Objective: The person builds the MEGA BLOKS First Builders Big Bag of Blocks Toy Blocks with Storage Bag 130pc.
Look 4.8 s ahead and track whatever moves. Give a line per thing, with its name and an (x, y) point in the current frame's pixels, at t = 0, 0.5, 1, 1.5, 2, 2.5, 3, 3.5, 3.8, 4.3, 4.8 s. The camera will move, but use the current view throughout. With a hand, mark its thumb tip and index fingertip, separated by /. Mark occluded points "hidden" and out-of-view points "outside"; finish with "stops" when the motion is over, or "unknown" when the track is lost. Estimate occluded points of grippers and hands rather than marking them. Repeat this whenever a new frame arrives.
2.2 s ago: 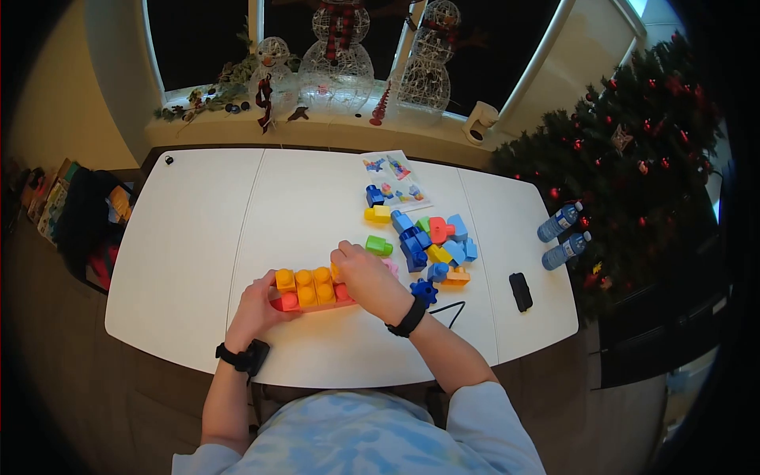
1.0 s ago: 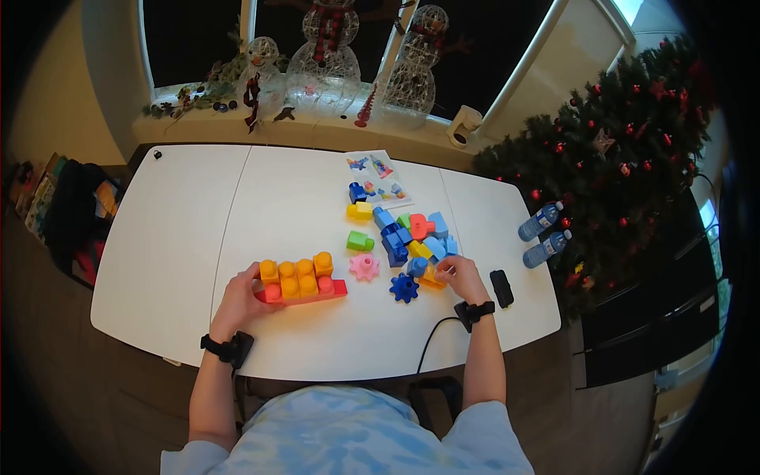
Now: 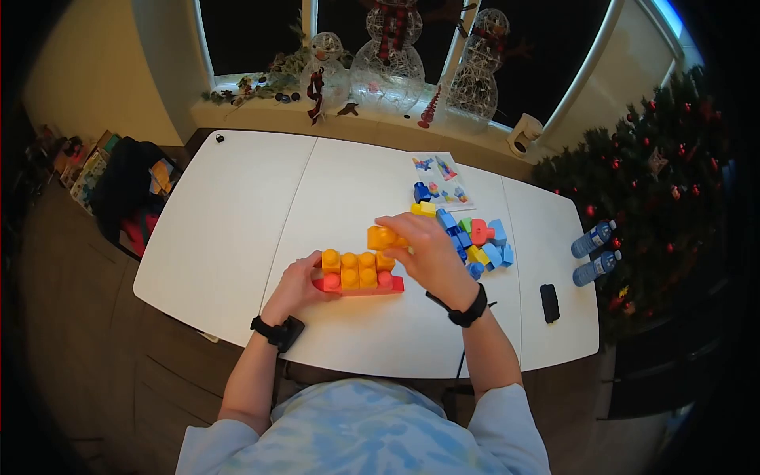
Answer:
orange two-stud block: (385, 237) (352, 260) (351, 260) (359, 259) hidden hidden hidden (359, 259) (360, 259) hidden hidden
yellow single-stud block: (424, 209) (424, 209) (424, 209) (415, 215) (341, 237) (330, 251) stops
dark blue single-stud block: (422, 192) (422, 192) (422, 192) (422, 192) (422, 192) (422, 192) (422, 192) (422, 192) (415, 203) (351, 244) (349, 251)
right hand: (389, 249)/(383, 222) (352, 273)/(346, 246) (352, 270)/(343, 245) (420, 206)/(420, 204) (338, 247)/(339, 221) (326, 259)/(325, 237) (336, 258)/(331, 227) (424, 191)/(419, 181) (416, 195)/(416, 190) (358, 254)/(353, 229) (353, 259)/(350, 239)

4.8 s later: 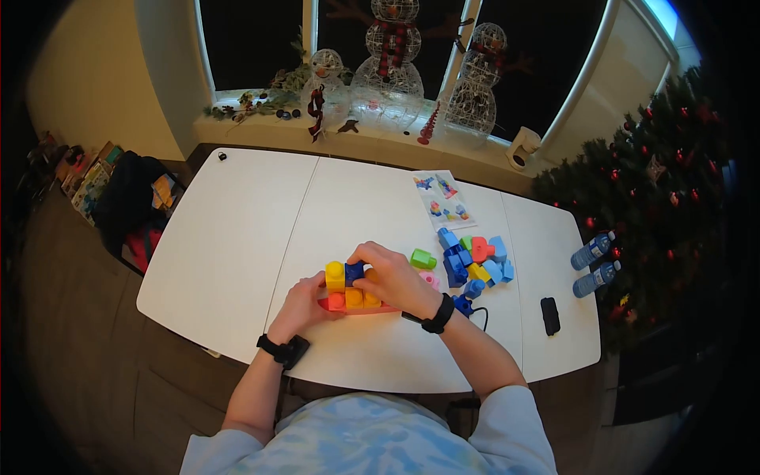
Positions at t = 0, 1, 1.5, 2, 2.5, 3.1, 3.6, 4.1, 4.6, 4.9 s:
dark blue single-stud block: (456, 274) (420, 258) (372, 270) stops
yellow single-stud block: (479, 273) (479, 273) (479, 273) (479, 273) (470, 270) (394, 264) (389, 265) stops
green single-stud block: (423, 259) (423, 259) (423, 259) (423, 259) (423, 259) (423, 259) (423, 259) (423, 259) (417, 255) (420, 231)
left hand: (341, 312)/(334, 279) (341, 311)/(334, 280) (342, 311)/(336, 278) (346, 311)/(338, 274) (344, 310)/(336, 275) (344, 309)/(337, 275) (344, 309)/(338, 276) (346, 311)/(337, 275) (351, 291)/(341, 256) (349, 283)/(342, 260)
right hand: (357, 280)/(355, 261) (420, 264)/(420, 245) (377, 275)/(366, 257) (377, 276)/(371, 246) (469, 278)/(476, 266) (395, 270)/(391, 247) (386, 274)/(385, 253) (383, 280)/(383, 251) (427, 253)/(425, 249) (422, 237)/(422, 222)

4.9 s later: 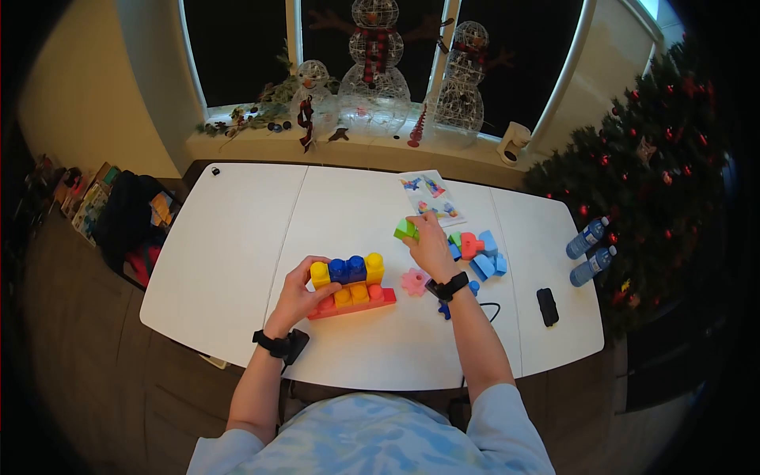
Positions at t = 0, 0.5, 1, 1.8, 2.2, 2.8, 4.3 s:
green single-stud block: (406, 230) (312, 258) (309, 268) (314, 269) stops
dark blue single-stud block: (436, 254) (436, 254) (436, 254) (430, 257) (408, 231) (336, 261) (337, 261)
right hand: (408, 236)/(408, 221) (321, 262)/(307, 241) (318, 272)/(305, 251) (434, 245)/(437, 240) (411, 234)/(414, 213) (345, 269)/(338, 246) (439, 236)/(441, 233)

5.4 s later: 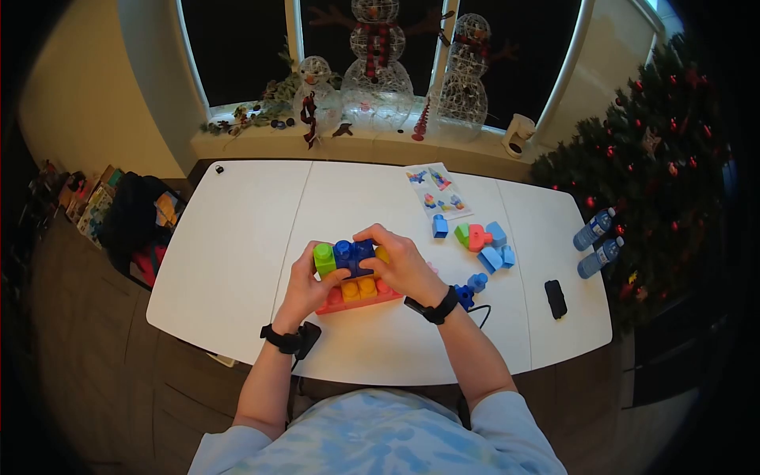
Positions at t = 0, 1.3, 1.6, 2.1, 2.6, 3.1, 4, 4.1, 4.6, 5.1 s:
green single-stud block: (462, 234) (455, 213) (395, 238) (383, 247) (385, 249) (384, 248) (385, 249) (385, 249) (384, 259) (384, 255)
medium blue single-stud block: (476, 283) (476, 283) (476, 283) (476, 283) (476, 283) (476, 283) (478, 294) (480, 294) (373, 233) (338, 243)
light blue block with axle peg: (496, 234) (496, 234) (496, 234) (496, 234) (496, 234) (490, 236) (462, 246) stops
right hand: (363, 259)/(360, 236) (451, 222)/(452, 199) (402, 245)/(392, 221) (386, 254)/(374, 233) (397, 248)/(390, 218) (493, 239)/(486, 225) (478, 304)/(483, 287) (480, 300)/(486, 284) (384, 241)/(376, 204) (347, 254)/(332, 223)

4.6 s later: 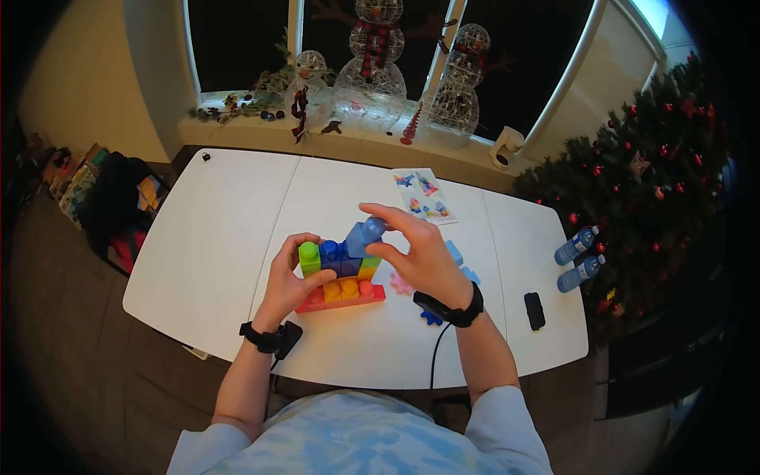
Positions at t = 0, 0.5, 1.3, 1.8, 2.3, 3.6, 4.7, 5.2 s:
medium blue single-stud block: (365, 235) (330, 243) stops
medium blue single-stud block: (422, 229) (422, 229) (390, 229) (354, 229) (350, 239) (353, 240) (352, 240) (353, 248)
light blue wide rounded block: (457, 282) (457, 282) (457, 282) (457, 282) (457, 282) (457, 282) (448, 285) (351, 221)
light blue block with axle peg: (454, 252) (454, 252) (454, 252) (454, 252) (454, 252) (464, 239) (464, 247) (464, 247)
left hand: (334, 270)/(318, 238) (332, 266)/(318, 234) (333, 263)/(322, 240) (334, 263)/(322, 241) (334, 262)/(322, 239) (345, 257)/(335, 229) stops
right hand: (374, 244)/(368, 206) (334, 254)/(321, 221) (415, 227)/(423, 215) (355, 240)/(358, 206) (350, 252)/(350, 222) (465, 229)/(460, 227) (450, 296)/(453, 273) (371, 226)/(361, 195)

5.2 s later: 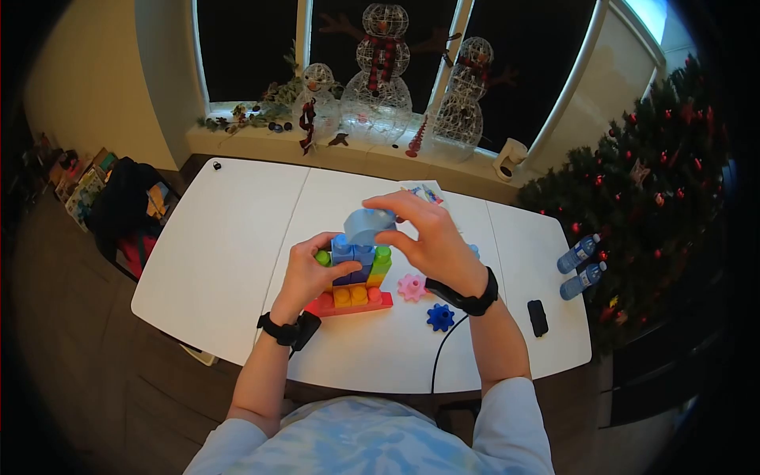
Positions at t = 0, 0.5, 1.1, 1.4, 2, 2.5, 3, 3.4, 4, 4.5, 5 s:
red and orange block base: (349, 302) (349, 300) (351, 301) (351, 300) (350, 302) (351, 302) (354, 301) (351, 279) (352, 253) stops
orange single-stud block: hidden hidden hidden hidden hidden hidden (375, 283) (370, 261) (371, 234) stops
yellow single-stud block: hidden hidden hidden hidden hidden hidden (325, 286) (324, 258) (328, 229) stops
dark blue single-stud block: hidden hidden hidden hidden hidden hidden (342, 275) (339, 251) (340, 222) stops
dark blue single-stud block: hidden hidden hidden hidden hidden hidden (360, 274) (355, 250) (356, 221) stops
yellow single-stud block: (376, 277) (374, 279) (376, 278) (376, 278) (377, 277) (378, 279) (377, 276) (371, 254) (371, 226) (378, 226) (378, 226)
green single-stud block: (323, 258) (324, 258) (325, 260) (326, 260) (325, 260) (327, 260) (322, 266) (320, 240) (324, 210) stops
dark blue single-stud block: hidden hidden hidden hidden hidden hidden (342, 261) (338, 236) (339, 204) stops
dark blue single-stud block: hidden hidden hidden hidden hidden hidden (361, 259) (355, 233) (355, 202) (361, 204) (361, 204)
green single-stud block: (382, 258) (379, 268) (382, 257) (383, 258) (383, 258) (381, 264) (380, 256) (371, 233) (371, 206) (379, 207) (379, 207)
medium blue single-stud block: (342, 248) hidden hidden hidden hidden hidden (343, 249) (338, 222) (342, 190) stops
medium blue single-stud block: (365, 254) hidden hidden hidden hidden hidden (365, 247) (359, 219) (360, 189) stops
light blue wide rounded block: (368, 226) (349, 239) (355, 237) (355, 237) (352, 240) (352, 239) (352, 234) (347, 208) (350, 179) stops
light blue single-stud block: (475, 285) (475, 285) (475, 285) (473, 284) (358, 210) (360, 216) (353, 211) (346, 184) (349, 156) stops
light blue block with axle peg: (474, 252) (474, 252) (474, 252) (474, 252) (474, 252) (474, 252) (474, 252) (472, 253) (470, 256) (507, 249) (456, 256)
dark blue gear: (441, 317) (441, 317) (441, 317) (441, 317) (441, 317) (441, 317) (441, 317) (441, 317) (441, 317) (445, 318) (413, 281)
left hand: (356, 263)/(347, 241) (356, 263)/(344, 244) (358, 264)/(347, 239) (359, 264)/(347, 241) (358, 264)/(346, 241) (359, 263)/(346, 241) (342, 310)/(326, 255) (341, 285)/(325, 244) (331, 263)/(315, 225) (442, 324)/(446, 298) (413, 294)/(410, 277)
right hand: (383, 233)/(374, 204) (361, 241)/(345, 223) (472, 256)/(478, 237) (469, 289)/(476, 268) (360, 223)/(359, 185) (360, 229)/(358, 196) (462, 222)/(470, 192) (465, 262)/(468, 243) (468, 261)/(470, 242) (499, 256)/(509, 244) (448, 257)/(452, 238)

